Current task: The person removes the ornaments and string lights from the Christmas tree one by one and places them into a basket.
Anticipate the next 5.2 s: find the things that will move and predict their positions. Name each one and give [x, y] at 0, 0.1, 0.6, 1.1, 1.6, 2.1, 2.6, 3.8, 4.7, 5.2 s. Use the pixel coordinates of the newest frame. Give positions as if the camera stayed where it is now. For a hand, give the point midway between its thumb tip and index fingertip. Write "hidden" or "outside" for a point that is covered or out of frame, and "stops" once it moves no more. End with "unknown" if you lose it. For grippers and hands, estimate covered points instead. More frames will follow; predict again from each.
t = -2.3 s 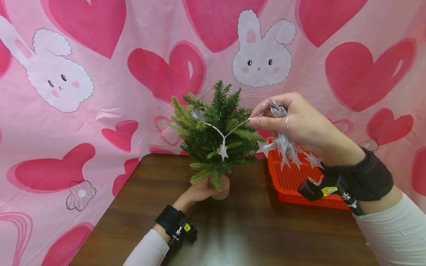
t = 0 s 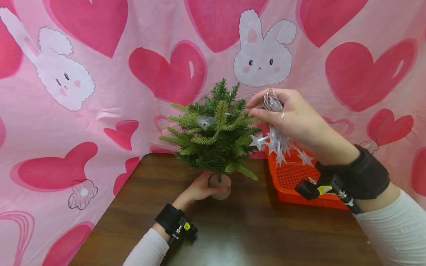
clear star string lights: [277, 129] [276, 128] [274, 122] [273, 112] [268, 104] [265, 103] [248, 116] [223, 134] [221, 139] [222, 132]
small artificial Christmas tree: [214, 137] [214, 137] [215, 136] [216, 136] [216, 136] [215, 136] [213, 138] [208, 139] stops
right hand: [248, 109] [249, 107] [250, 101] [253, 85] [248, 75] [248, 71] [235, 83] [216, 141] [225, 143] [227, 134]

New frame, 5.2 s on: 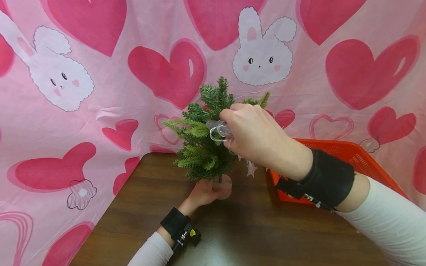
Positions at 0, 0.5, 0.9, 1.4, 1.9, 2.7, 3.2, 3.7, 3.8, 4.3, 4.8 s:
clear star string lights: [221, 132] [224, 130] [232, 128] [252, 130] [284, 137] [318, 132] [319, 133] [307, 140] [306, 141] [300, 151] [295, 161]
small artificial Christmas tree: [206, 138] [208, 138] [211, 137] [214, 135] stops
right hand: [227, 133] [226, 129] [228, 129] [244, 132] [273, 137] [305, 130] [309, 130] [301, 136] [300, 138] [296, 148] [291, 160]

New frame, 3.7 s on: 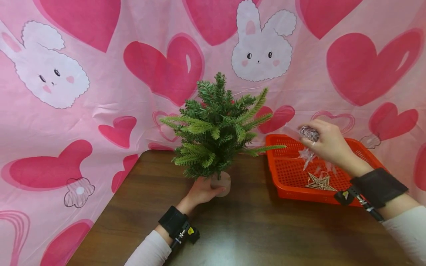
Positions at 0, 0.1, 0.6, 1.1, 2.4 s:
clear star string lights: [308, 137] [307, 139] [300, 150] [296, 160] [294, 174]
right hand: [302, 134] [301, 136] [297, 146] [292, 159] [291, 176]

